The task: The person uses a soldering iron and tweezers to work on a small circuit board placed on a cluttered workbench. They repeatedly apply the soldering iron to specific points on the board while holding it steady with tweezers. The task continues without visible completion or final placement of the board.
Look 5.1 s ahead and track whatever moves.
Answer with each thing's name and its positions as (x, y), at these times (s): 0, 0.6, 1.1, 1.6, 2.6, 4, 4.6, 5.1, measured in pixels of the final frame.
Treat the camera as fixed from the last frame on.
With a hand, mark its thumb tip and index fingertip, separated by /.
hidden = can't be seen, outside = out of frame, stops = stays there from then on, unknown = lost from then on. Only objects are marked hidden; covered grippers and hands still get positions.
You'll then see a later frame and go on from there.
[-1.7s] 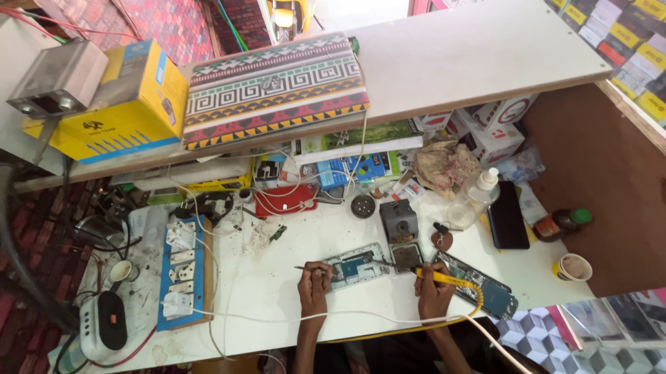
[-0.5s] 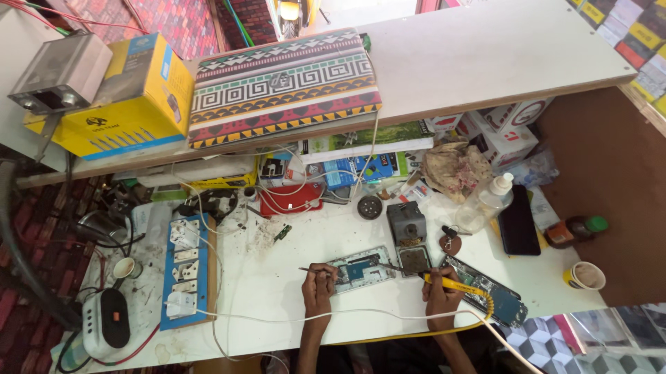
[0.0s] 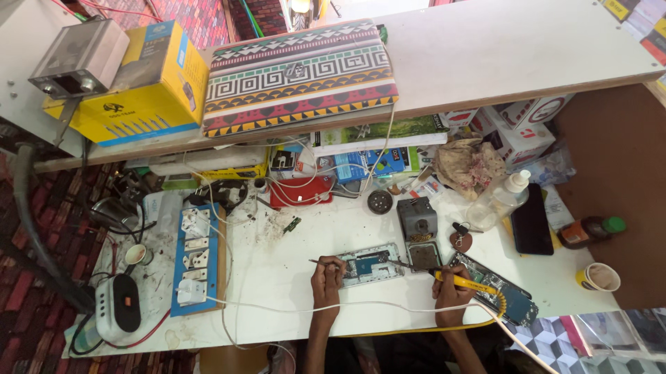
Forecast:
right hand: (446, 266)/(444, 278) (443, 266)/(441, 277) (446, 265)/(445, 279) (446, 265)/(444, 279) (433, 272)/(437, 261) (447, 255)/(447, 265) (445, 257)/(443, 268) (454, 258)/(447, 270)

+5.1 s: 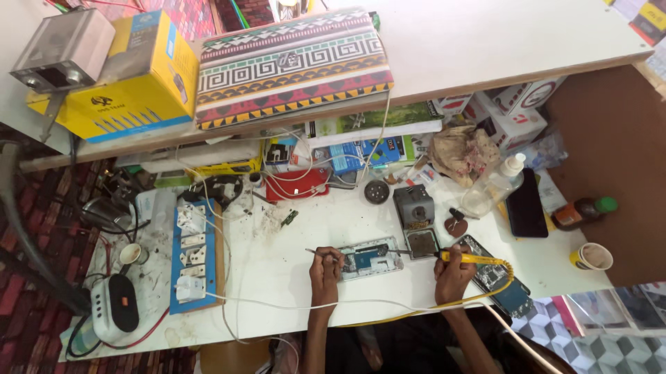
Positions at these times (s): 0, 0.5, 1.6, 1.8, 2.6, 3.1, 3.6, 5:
yellow soldering iron: (453, 258) (451, 255) (444, 249) stops
metal tweezers: (324, 255) (323, 253) (329, 254) (322, 251) (354, 238) (349, 241) stops
left hand: (329, 252)/(338, 254) (328, 251)/(338, 255) (331, 252)/(341, 249) (323, 248)/(333, 240) (356, 235)/(365, 234) (350, 238)/(359, 241) stops
right hand: (456, 243)/(449, 255) (454, 241)/(448, 251) (444, 238)/(441, 250) (446, 239)/(442, 250) (442, 238)/(440, 250) (442, 238)/(441, 250) (447, 240)/(442, 251) (441, 239)/(439, 249)

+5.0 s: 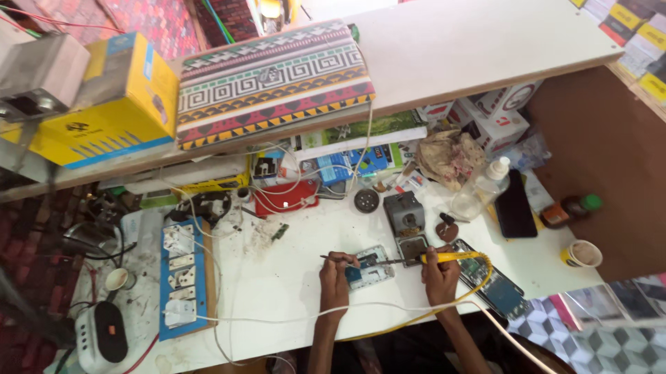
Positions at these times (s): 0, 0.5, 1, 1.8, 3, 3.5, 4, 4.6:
left hand: (343, 257)/(351, 261) (344, 261)/(352, 261) (342, 258)/(350, 261) (346, 258)/(351, 260) (345, 262)/(354, 262) (337, 259)/(348, 261) (338, 256)/(348, 260) (326, 257)/(340, 259)

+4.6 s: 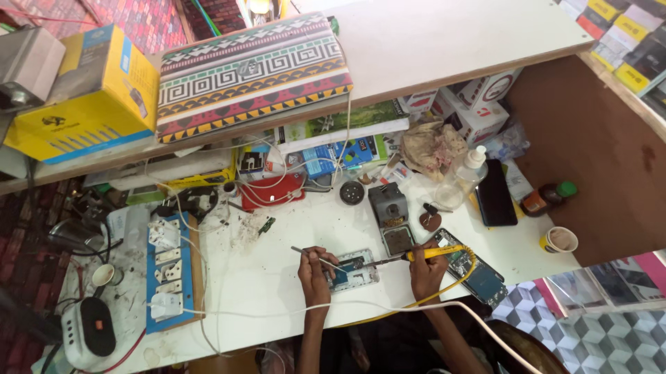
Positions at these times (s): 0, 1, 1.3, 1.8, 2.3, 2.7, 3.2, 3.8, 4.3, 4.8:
left hand: (311, 249)/(325, 251) (321, 254)/(330, 252) (318, 253)/(327, 250) (317, 254)/(324, 250) (317, 253)/(326, 251) (319, 253)/(328, 253) stops

